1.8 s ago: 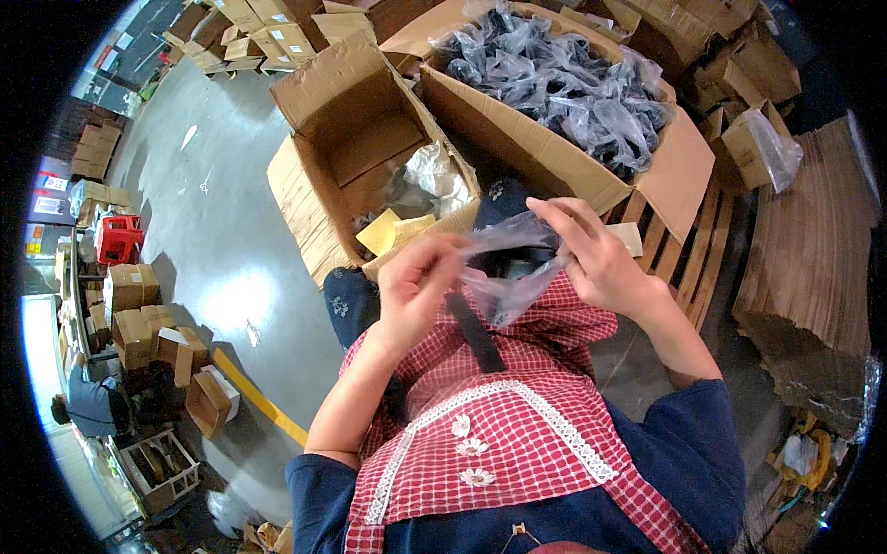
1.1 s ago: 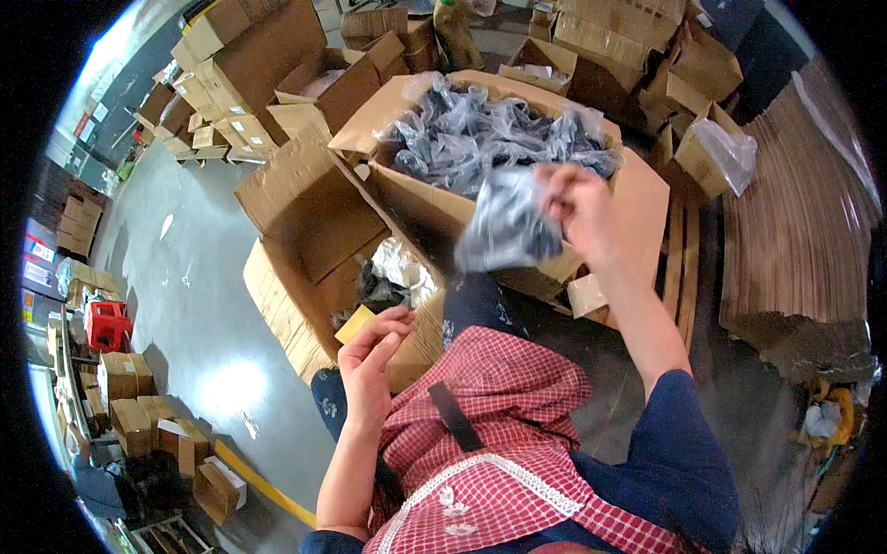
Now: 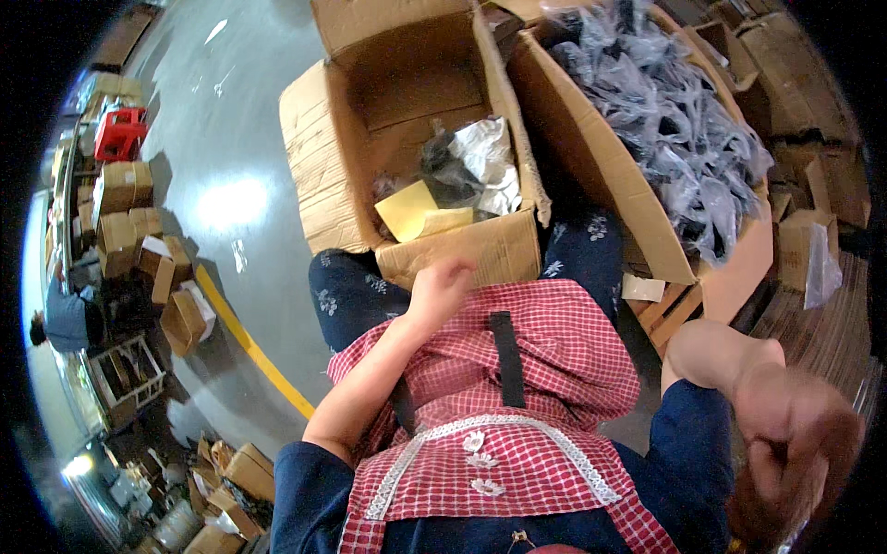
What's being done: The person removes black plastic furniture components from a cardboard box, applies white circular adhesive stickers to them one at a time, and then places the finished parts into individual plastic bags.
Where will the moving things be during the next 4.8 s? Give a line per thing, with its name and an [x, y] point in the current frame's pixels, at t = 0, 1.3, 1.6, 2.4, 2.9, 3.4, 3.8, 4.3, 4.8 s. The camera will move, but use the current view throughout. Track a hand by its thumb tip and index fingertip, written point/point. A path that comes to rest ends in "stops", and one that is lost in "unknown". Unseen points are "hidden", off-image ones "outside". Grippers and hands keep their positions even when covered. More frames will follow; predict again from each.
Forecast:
sticker sheet with yellow backing: [420, 213] [450, 193] [412, 230] [427, 281] [436, 291] [429, 284] [406, 239] [392, 246] [405, 256]
crumpled white paper: [486, 159] [486, 159] [486, 159] [486, 159] [486, 159] [486, 159] [479, 158] [498, 161] [385, 94]
left hand: [466, 272]/[470, 265] [405, 223]/[408, 200] [357, 222]/[370, 199] [382, 265]/[373, 223] [408, 269]/[410, 257] [391, 248]/[402, 247] [366, 217]/[369, 221] [361, 217]/[366, 219] [380, 225]/[381, 230]

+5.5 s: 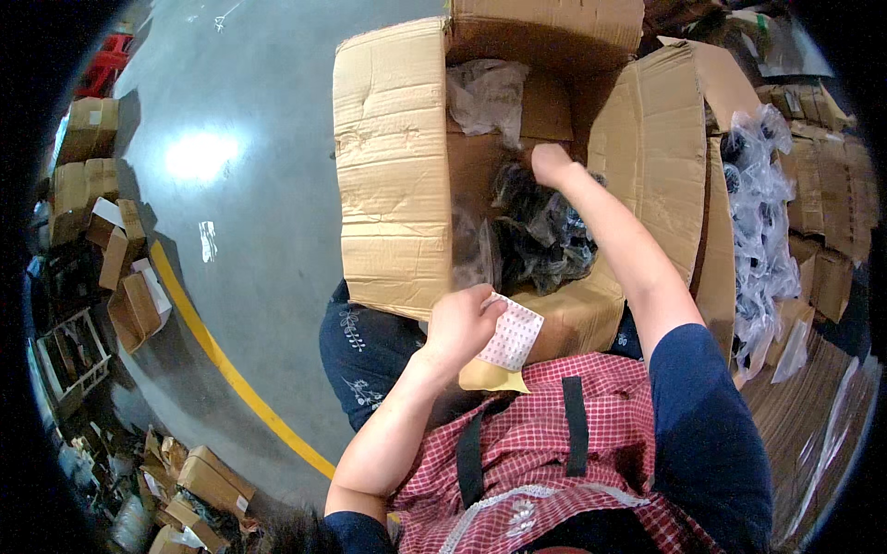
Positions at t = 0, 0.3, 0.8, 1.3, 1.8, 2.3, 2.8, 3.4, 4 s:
sticker sheet with yellow backing: [507, 341] [504, 340] [508, 339] [510, 333] [508, 317] [507, 303] [507, 302] [507, 303] [507, 295]
small plastic-wrapped packet: hidden hidden [508, 141] [528, 133] [594, 196] [617, 233] [610, 242] [623, 246] [572, 94]
left hand: [502, 301]/[486, 303] [500, 302]/[486, 304] [504, 301]/[491, 304] [502, 296]/[490, 301] [497, 279]/[480, 285] [490, 267]/[476, 276] [487, 264]/[477, 274] stops
right hand: [537, 171]/[533, 167] [488, 206]/[482, 199] [506, 159]/[510, 149] [526, 137]/[523, 127] [594, 196]/[607, 155] [607, 234]/[624, 204] [606, 251]/[635, 232] [659, 230]/[629, 211] [568, 145]/[564, 131]

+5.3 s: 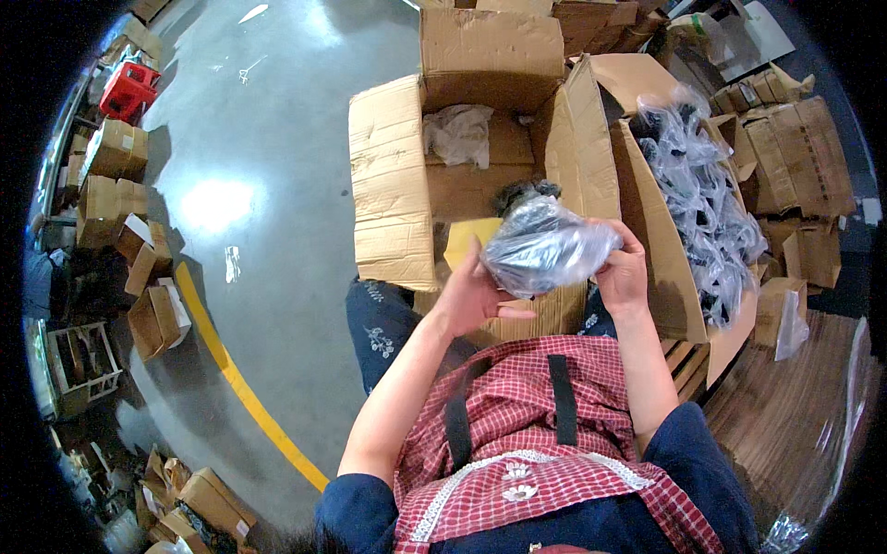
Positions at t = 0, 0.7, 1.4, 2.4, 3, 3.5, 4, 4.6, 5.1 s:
clear plastic bag: [549, 247] [513, 302] [493, 289] [545, 245] stops
stack of black plastic furniture legs: [534, 242] [507, 295] [479, 271] [472, 266] [480, 281] [483, 267] [537, 278] [555, 301] [542, 310]
left hand: [476, 237]/[526, 250] [502, 303]/[512, 275] [448, 270]/[471, 243] [443, 259]/[464, 243] [464, 244]/[502, 253] [455, 246]/[479, 245] [491, 285]/[514, 277] [513, 334]/[530, 317] [530, 330]/[535, 347]
right hand: [596, 253]/[593, 221] [572, 285]/[569, 269] [552, 291]/[558, 275] [508, 252]/[473, 227] [497, 319]/[484, 305] [479, 304]/[508, 246] [562, 260]/[545, 226] [563, 272]/[544, 249] [529, 289]/[515, 260]

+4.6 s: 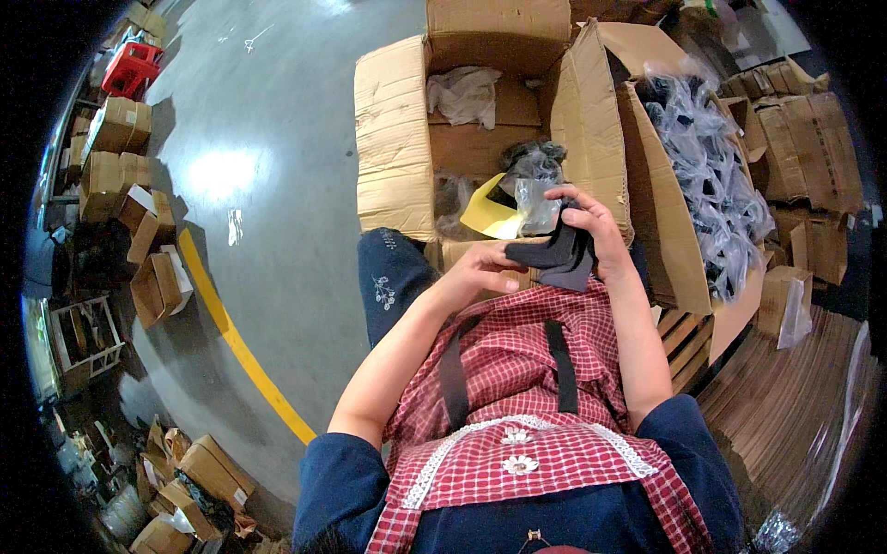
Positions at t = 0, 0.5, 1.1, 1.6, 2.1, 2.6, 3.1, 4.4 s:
sticker sheet with yellow backing: [489, 211] [489, 211] [497, 206] [588, 249] [592, 384] [770, 523] [714, 500] [636, 500]
stack of black plastic furniture legs: [559, 252] [544, 264] [485, 241] [427, 226] [427, 276] [446, 380] [460, 373] [497, 346]
left hand: [514, 284]/[532, 268] [532, 284]/[537, 303] [489, 265]/[489, 279] [453, 246]/[472, 234] [473, 290]/[481, 274] [514, 397]/[512, 352] [522, 395]/[511, 329] [531, 390]/[537, 346]
right hand: [567, 223]/[548, 200] [532, 241]/[519, 213] [490, 197]/[480, 181] [537, 283]/[536, 245] [628, 384]/[624, 386] [636, 379]/[642, 379] [632, 353]/[643, 328] [593, 356]/[586, 341]

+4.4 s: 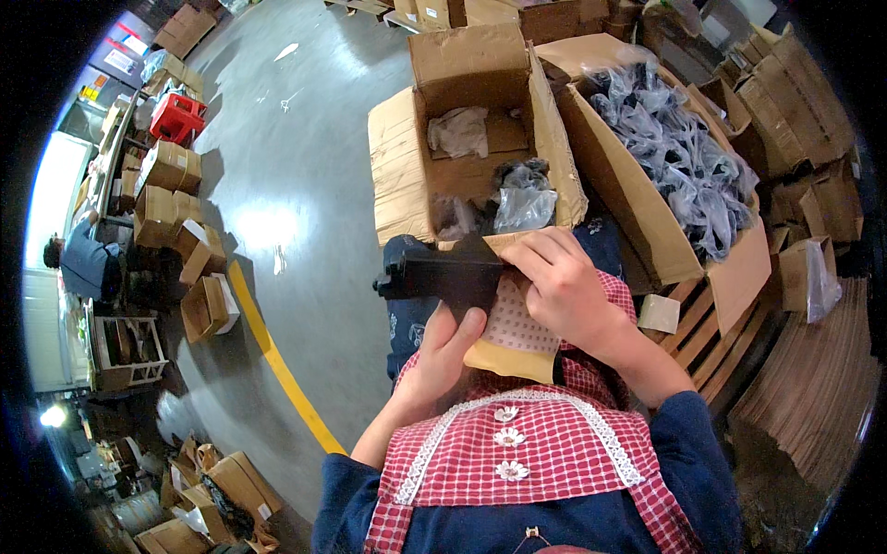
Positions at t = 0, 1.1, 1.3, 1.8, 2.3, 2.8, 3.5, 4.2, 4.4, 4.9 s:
sticker sheet with yellow backing: [518, 330] [522, 349] [524, 353] [529, 353] [533, 357] [531, 358] [532, 353] [535, 345] stops
stack of black plastic furniture legs: [446, 274] [490, 255] [503, 256] [514, 259] [517, 265] [505, 262] [483, 261] [468, 268] stops
left hand: [478, 311]/[486, 280] [508, 303]/[490, 308] [514, 304]/[500, 306] [509, 294]/[512, 309] [513, 295]/[512, 311] [513, 297]/[504, 313] [492, 304]/[502, 297] [488, 308]/[484, 295] [494, 307]/[486, 294] [496, 309]/[487, 294]
right hand: [526, 274]/[510, 255] [529, 257]/[553, 245] [514, 252]/[536, 241] [525, 250]/[564, 258] [552, 267]/[547, 243] [538, 267]/[536, 247] [538, 314]/[535, 296] [532, 314]/[535, 290] [536, 313]/[538, 292] [556, 307]/[556, 295]

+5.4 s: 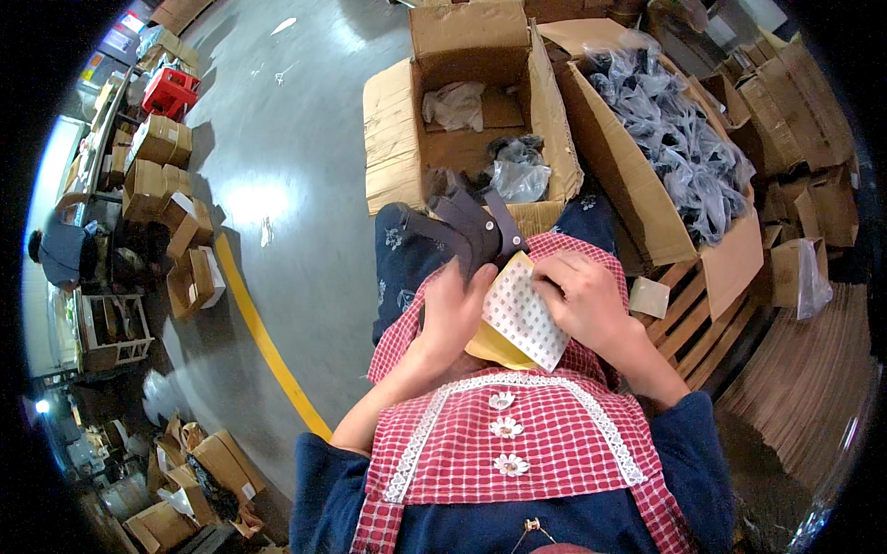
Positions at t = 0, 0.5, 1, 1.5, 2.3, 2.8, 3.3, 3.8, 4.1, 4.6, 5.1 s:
sticker sheet with yellow backing: [520, 316] [536, 328] [539, 326] [540, 330] [527, 295] [477, 155] stops
stack of black plastic furniture legs: [464, 227] [483, 238] [492, 241] [489, 242] [461, 220] [464, 215] [522, 227] [512, 265] [514, 275] [518, 252] [512, 256]
left hand: [492, 269]/[480, 266] [508, 280]/[498, 275] [514, 277]/[503, 277] [514, 280]/[506, 275] [471, 254]/[469, 252] [448, 261]/[442, 235] [463, 259]/[482, 240] [471, 242]/[498, 249] [476, 264]/[492, 257] [484, 253]/[498, 228] [466, 243]/[485, 244]
right hand: [541, 284]/[545, 273] [518, 250]/[517, 239] [516, 242]/[509, 226] [504, 257]/[481, 236] [540, 270]/[529, 249] [493, 183]/[478, 190] [548, 249]/[512, 208] [548, 262]/[514, 215] [552, 266]/[537, 236] [551, 244]/[537, 241] [555, 257]/[545, 234]

